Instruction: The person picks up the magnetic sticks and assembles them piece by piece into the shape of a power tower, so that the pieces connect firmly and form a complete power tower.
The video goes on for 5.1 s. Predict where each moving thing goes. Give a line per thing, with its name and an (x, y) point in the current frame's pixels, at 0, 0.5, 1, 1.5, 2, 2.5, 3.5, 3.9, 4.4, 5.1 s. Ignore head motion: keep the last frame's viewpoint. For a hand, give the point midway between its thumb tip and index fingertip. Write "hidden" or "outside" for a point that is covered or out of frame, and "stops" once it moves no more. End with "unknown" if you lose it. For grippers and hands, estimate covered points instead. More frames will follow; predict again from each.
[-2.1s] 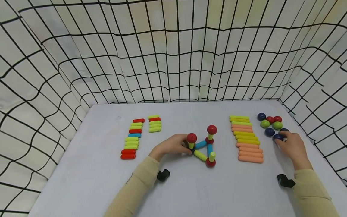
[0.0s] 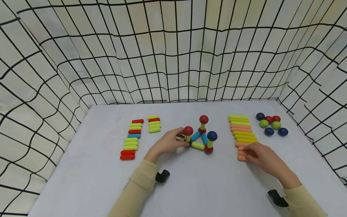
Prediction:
dark blue ball: (212, 136) (212, 136) (212, 136) (212, 136) (212, 136) (212, 136) (207, 139) (210, 137) (218, 127) (218, 126)
long peach stick: (245, 159) (246, 158) (240, 160) (230, 143) (211, 133) (207, 130) stops
left hand: (183, 138) (182, 130) (183, 131) (184, 131) (184, 131) (184, 131) (183, 138) (184, 143) (190, 146) (192, 148)
right hand: (235, 153) (237, 159) (231, 160) (221, 138) (203, 130) (200, 130) (202, 144) (203, 142) (207, 135) (208, 134)

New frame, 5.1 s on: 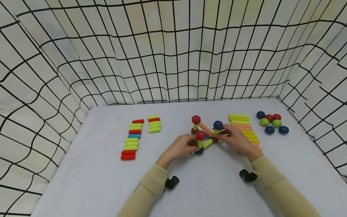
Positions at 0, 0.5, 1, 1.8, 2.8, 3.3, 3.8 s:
magnetic stick and ball tower: (205, 134) (205, 136) (204, 136) (203, 142) stops
long peach stick: (206, 130) (205, 130) (205, 130) (203, 135) stops
long peach stick: hidden hidden hidden (243, 154) (214, 137) (212, 137) (211, 136)
left hand: (193, 147) (194, 149) (185, 136) (185, 140) stops
right hand: (208, 133) (207, 132) (225, 142) (235, 154) (206, 139) (205, 141) (207, 156)

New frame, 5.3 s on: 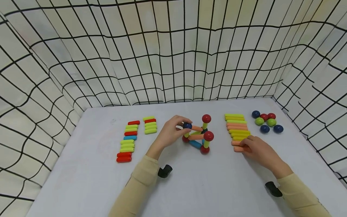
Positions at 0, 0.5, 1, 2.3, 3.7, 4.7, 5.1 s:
long peach stick: (196, 137) (195, 139) (196, 139) (196, 138) (185, 139) (185, 138) hidden
long peach stick: (241, 149) (223, 140) (207, 131) (204, 128) (198, 141) stops
short lime stick: (151, 131) (151, 131) (151, 131) (151, 131) (151, 131) (169, 135) (185, 133)
left hand: (184, 127) (183, 130) (183, 130) (183, 130) (180, 121) (163, 132) (177, 128)
right hand: (233, 149) (214, 136) (200, 131) (198, 130) (196, 140) stops

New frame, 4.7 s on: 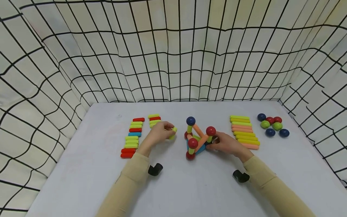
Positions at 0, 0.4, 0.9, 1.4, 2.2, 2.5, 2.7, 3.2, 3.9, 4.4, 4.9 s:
magnetic stick and ball tower: (197, 138) (197, 138) (197, 138) (197, 138) (197, 138) (198, 137) (197, 134) (194, 130) stops
dark blue ball: (191, 121) (191, 121) (191, 121) (191, 121) (191, 121) (193, 121) (204, 118) (207, 122) stops
long peach stick: (189, 137) hidden hidden hidden hidden hidden (195, 129) (194, 125) stops
long peach stick: (202, 142) (202, 142) (202, 142) (202, 142) (202, 142) (201, 142) (195, 138) hidden hidden hidden hidden
short lime stick: (173, 133) (190, 132) (190, 131) (191, 131) (191, 132) (192, 130) (195, 123) (196, 119) stops
short lime stick: (152, 125) (152, 125) (152, 125) (152, 125) (152, 125) (152, 125) (152, 125) (161, 126) (171, 126) (184, 123) (186, 123)
left hand: (168, 130) (181, 127) (181, 127) (182, 127) (176, 144) (181, 154) (178, 141) (158, 124) (164, 126) (177, 122) (179, 122)
right hand: (200, 141) (200, 142) (204, 135) (194, 116) (204, 136) (206, 141) (203, 146) (202, 136) (200, 134) unknown

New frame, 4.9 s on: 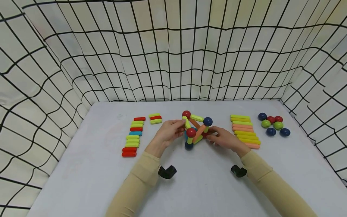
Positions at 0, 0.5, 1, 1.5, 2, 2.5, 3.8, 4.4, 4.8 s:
dark blue ball: (208, 121) (208, 121) (208, 122) (208, 126) (190, 129) stops
short lime stick: (187, 122) (189, 122) (189, 122) (192, 117) stops
short lime stick: (156, 121) (156, 121) (156, 121) (156, 121) (156, 121) (158, 122) (183, 120) (186, 121) (186, 121)
left hand: (180, 121) (182, 123) (180, 129) (177, 126) (163, 117) (151, 123) (175, 118) (179, 121) (181, 125)

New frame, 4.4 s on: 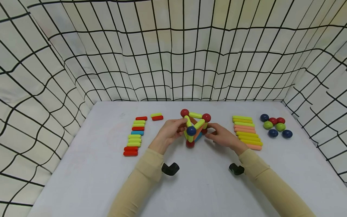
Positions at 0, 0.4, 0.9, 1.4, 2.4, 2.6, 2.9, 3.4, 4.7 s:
dark blue ball: (191, 131) (190, 130) (185, 125) stops
short lime stick: (196, 115) (196, 116) (201, 117) stops
short red stick: (158, 118) (158, 118) (158, 118) (158, 118) (163, 123) (174, 114) (184, 114) (187, 117) (187, 118)
short lime stick: (156, 115) (156, 115) (156, 115) (156, 115) (156, 115) (156, 115) (156, 115) (156, 115) (169, 119)
left hand: (181, 121) (183, 125) (180, 123) (176, 118) (157, 122) (168, 117) (177, 115) (181, 118) (161, 118)
right hand: (199, 130) (199, 131) (200, 136) (200, 138) stops

